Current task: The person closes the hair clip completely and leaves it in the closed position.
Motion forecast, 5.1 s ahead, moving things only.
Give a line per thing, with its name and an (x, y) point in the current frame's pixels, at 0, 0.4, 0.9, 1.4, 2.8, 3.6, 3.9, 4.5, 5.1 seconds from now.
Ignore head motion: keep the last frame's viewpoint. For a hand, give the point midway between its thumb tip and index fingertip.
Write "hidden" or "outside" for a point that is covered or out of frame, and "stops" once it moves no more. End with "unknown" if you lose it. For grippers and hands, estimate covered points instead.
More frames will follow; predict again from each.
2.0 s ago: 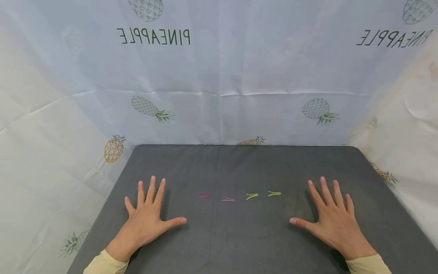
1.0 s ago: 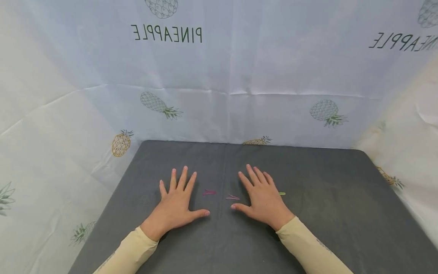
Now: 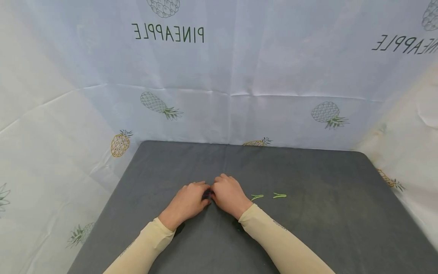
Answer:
left hand: (210, 200) (208, 201) (206, 199) (206, 195) (203, 195) stops

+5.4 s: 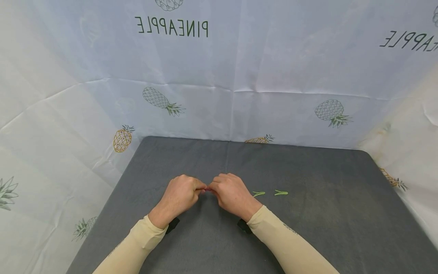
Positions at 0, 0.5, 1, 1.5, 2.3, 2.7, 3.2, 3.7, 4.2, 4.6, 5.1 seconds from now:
left hand: (204, 192) (204, 193) (205, 194) (205, 195) (207, 196) (207, 196) (205, 196) (208, 194) (230, 199) stops
right hand: (209, 193) (209, 194) (210, 195) (209, 195) (210, 195) (219, 194) (230, 196) (235, 198) stops

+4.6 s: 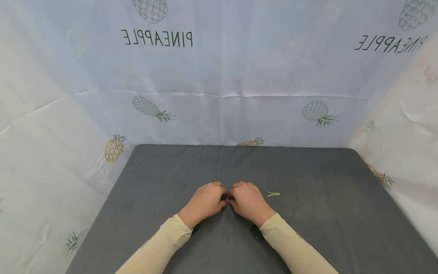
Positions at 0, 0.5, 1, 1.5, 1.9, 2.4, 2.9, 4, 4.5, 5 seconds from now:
light pink snap hair clip: (227, 200) (226, 199) (226, 198) (225, 195) stops
left hand: (224, 204) (224, 205) (226, 204) (222, 200) (221, 198) stops
right hand: (229, 204) (230, 203) (228, 201) (226, 200) (226, 198) stops

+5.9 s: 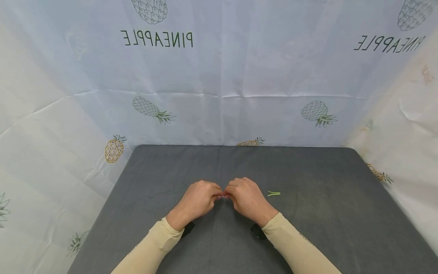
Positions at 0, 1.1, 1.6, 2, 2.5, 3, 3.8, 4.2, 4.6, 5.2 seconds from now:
left hand: (221, 199) (221, 200) (222, 200) (223, 199) (225, 198) (225, 199) (245, 197) (250, 201) (249, 201) (248, 198)
right hand: (224, 198) (223, 200) (224, 200) (225, 200) (237, 196) (250, 195) (254, 198) stops

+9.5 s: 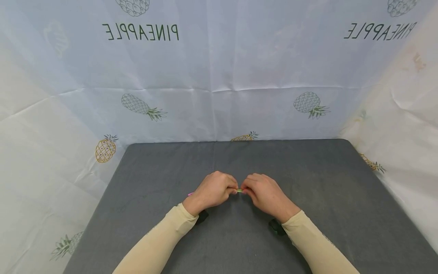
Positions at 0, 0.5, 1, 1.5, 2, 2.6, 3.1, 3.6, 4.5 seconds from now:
left hand: (239, 194) (240, 195) (238, 194) (241, 195) (243, 194) (244, 193) (243, 193) (255, 190) (268, 192)
right hand: (242, 195) (243, 195) (242, 194) (244, 196) (244, 196) (255, 194) (261, 194) (269, 194) (272, 189)

